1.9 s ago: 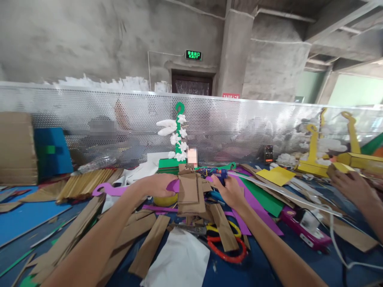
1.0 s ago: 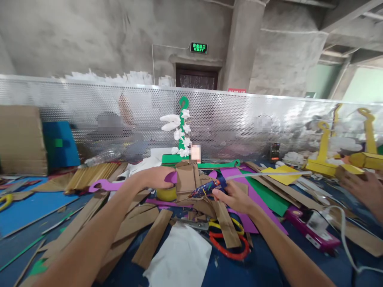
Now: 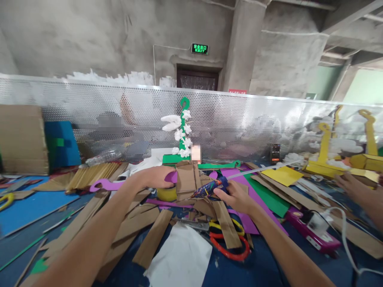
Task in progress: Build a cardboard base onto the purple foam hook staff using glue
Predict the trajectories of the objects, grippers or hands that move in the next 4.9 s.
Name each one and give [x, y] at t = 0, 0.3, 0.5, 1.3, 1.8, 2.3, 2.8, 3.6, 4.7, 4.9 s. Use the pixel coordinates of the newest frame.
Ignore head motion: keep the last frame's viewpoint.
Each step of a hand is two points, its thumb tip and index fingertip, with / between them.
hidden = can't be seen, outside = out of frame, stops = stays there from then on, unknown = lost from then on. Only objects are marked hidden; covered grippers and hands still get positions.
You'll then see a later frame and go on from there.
blue hot glue gun: [212, 187] [215, 187] [213, 188] [212, 191] [215, 188] [217, 188] stops

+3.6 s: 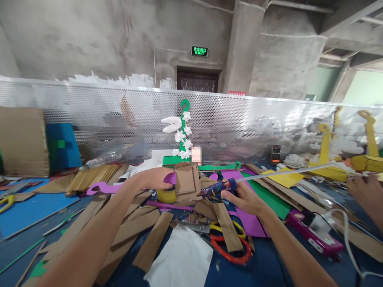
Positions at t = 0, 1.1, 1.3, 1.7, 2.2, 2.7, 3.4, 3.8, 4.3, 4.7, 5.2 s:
blue hot glue gun: hidden [216, 193] [215, 194] hidden hidden hidden [228, 203] [233, 211] stops
brown cardboard strip: [228, 227] [228, 227] [228, 227] [228, 227] [228, 227] [228, 227] [228, 227] [228, 227] [228, 230] [225, 215] [239, 197]
right hand: [221, 193]/[221, 195] [219, 194]/[220, 197] [220, 194]/[222, 195] [216, 195]/[219, 199] [221, 189]/[223, 195] [229, 198]/[233, 194] [226, 201]/[232, 198] [224, 197]/[230, 197] [222, 230]/[221, 210] [223, 204]/[223, 193] [252, 190]/[246, 180]

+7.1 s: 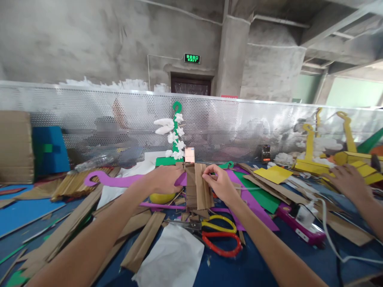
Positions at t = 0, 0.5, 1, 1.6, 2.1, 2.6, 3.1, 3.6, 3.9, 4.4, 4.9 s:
purple foam hook staff with cardboard base: [180, 180] [175, 178] [174, 178] [175, 174] [176, 175] [178, 176] [179, 177] [180, 178] [181, 178] [173, 179] [165, 178]
brown cardboard strip: [203, 187] [195, 182] [194, 181] [194, 179] [197, 178] [198, 180] [199, 183] [201, 183] [200, 183] [191, 182] [182, 181]
left hand: [180, 187]/[185, 175] [178, 185]/[180, 176] [175, 185]/[179, 176] [176, 180]/[178, 170] [177, 180]/[178, 169] [177, 181]/[180, 170] [178, 183]/[181, 173] [180, 183]/[182, 173] [180, 184]/[182, 172] [174, 184]/[175, 177] [165, 186]/[169, 179]
right hand: [204, 174]/[206, 175] [199, 197]/[192, 179] [196, 208]/[184, 194] [198, 189]/[189, 178] [195, 188]/[188, 176] [195, 188]/[192, 171] [196, 188]/[193, 171] [197, 186]/[200, 175] [197, 186]/[199, 174] [206, 178]/[204, 173] [206, 167]/[200, 164]

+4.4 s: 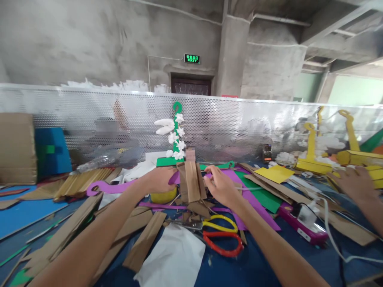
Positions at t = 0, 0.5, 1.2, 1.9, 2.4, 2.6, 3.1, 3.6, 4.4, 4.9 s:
purple foam hook staff with cardboard base: [174, 179] [165, 178] [161, 177] [163, 173] [167, 170] [168, 170] [169, 169] [168, 169] [168, 171] [159, 167]
brown cardboard strip: [192, 182] [182, 181] [178, 181] [179, 176] [184, 171] [185, 171] [185, 171] [185, 171] [185, 171] [175, 163]
left hand: [175, 184]/[176, 177] [166, 186]/[170, 179] [161, 184]/[163, 182] [163, 180]/[166, 171] [166, 176]/[168, 169] [166, 176]/[167, 170] [167, 176]/[168, 169] [166, 175]/[167, 169] [166, 176]/[167, 170] [161, 173]/[162, 166]
right hand: [206, 178]/[205, 173] [207, 167]/[201, 164] [197, 161]/[191, 155] [186, 169]/[188, 165] [179, 176]/[184, 166] [181, 176]/[186, 165] [182, 176]/[186, 165] [181, 175]/[186, 165] [180, 177]/[185, 165] [182, 187]/[171, 160]

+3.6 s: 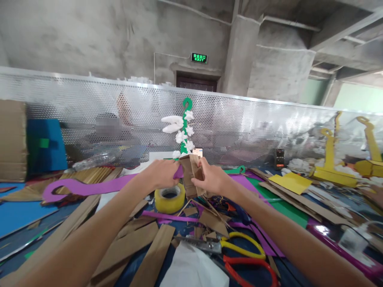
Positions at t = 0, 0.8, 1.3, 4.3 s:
purple foam hook staff with cardboard base: [178, 172] [177, 174] [168, 169] [164, 169]
brown cardboard strip: [197, 175] [197, 175] [187, 165] [184, 169]
left hand: [175, 179]/[176, 171] [175, 180]/[175, 173] [170, 176]/[170, 168] [168, 177]/[169, 168]
right hand: [193, 179]/[198, 168] [193, 182]/[197, 167] [195, 195]/[184, 162] [244, 191]/[247, 183]

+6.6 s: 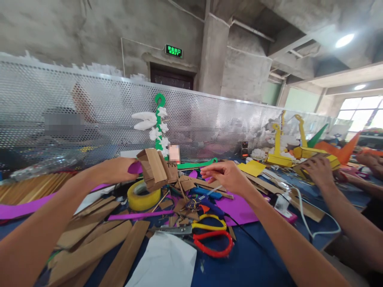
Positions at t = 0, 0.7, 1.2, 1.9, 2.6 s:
left hand: [141, 174]/[142, 167] [140, 176]/[141, 170] [142, 181]/[143, 177] stops
right hand: [205, 173]/[200, 173] [185, 181]/[189, 182] [196, 185]/[186, 188] [195, 180]/[192, 185] [193, 185]/[196, 185]

